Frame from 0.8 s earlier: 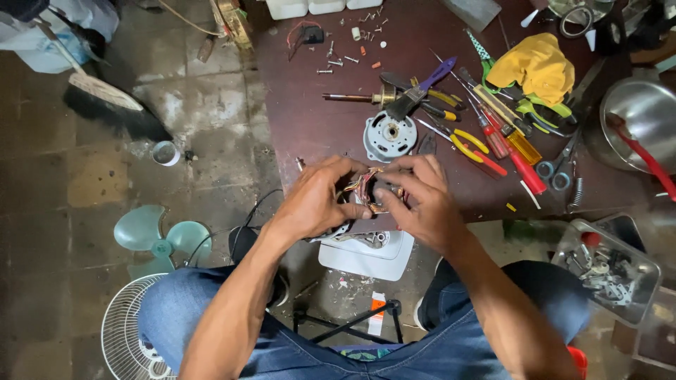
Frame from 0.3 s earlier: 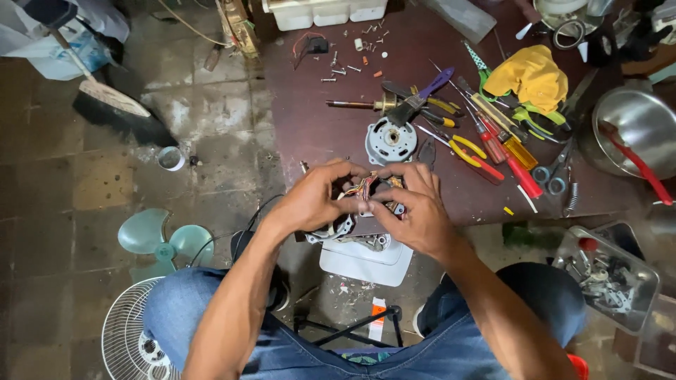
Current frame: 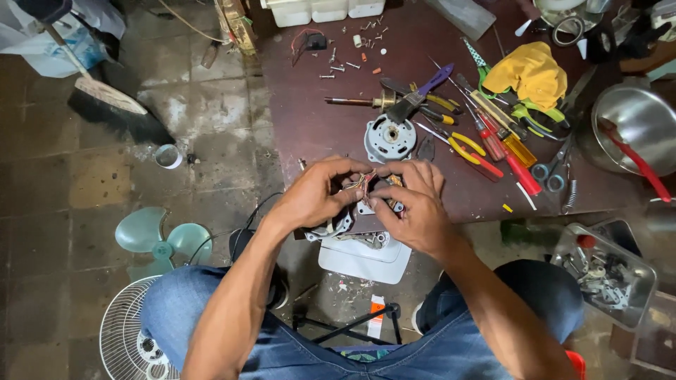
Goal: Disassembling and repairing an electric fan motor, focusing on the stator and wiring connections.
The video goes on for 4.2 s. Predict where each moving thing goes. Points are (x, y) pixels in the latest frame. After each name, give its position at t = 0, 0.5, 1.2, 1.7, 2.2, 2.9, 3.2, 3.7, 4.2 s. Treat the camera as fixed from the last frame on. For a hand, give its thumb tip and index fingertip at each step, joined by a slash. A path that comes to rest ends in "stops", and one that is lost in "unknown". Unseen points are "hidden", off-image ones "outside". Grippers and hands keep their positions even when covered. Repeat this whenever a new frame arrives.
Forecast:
yellow-handled needle-nose pliers: (455, 142) (455, 142) (463, 136) (488, 139) (460, 172) (390, 242) (379, 244) stops
left hand: (365, 194)/(372, 171) (366, 199)/(375, 174) (363, 196)/(379, 176) (364, 201)/(377, 185) (367, 200)/(379, 178) (367, 194)/(376, 179) (367, 195)/(374, 179) stops
right hand: (373, 202)/(373, 200) (486, 156)/(491, 141) (459, 142)/(466, 139) (532, 149)/(493, 166) (478, 185)/(467, 184) (399, 246)/(382, 255) (389, 246)/(371, 258) (385, 238)/(375, 256) (384, 236)/(374, 254)

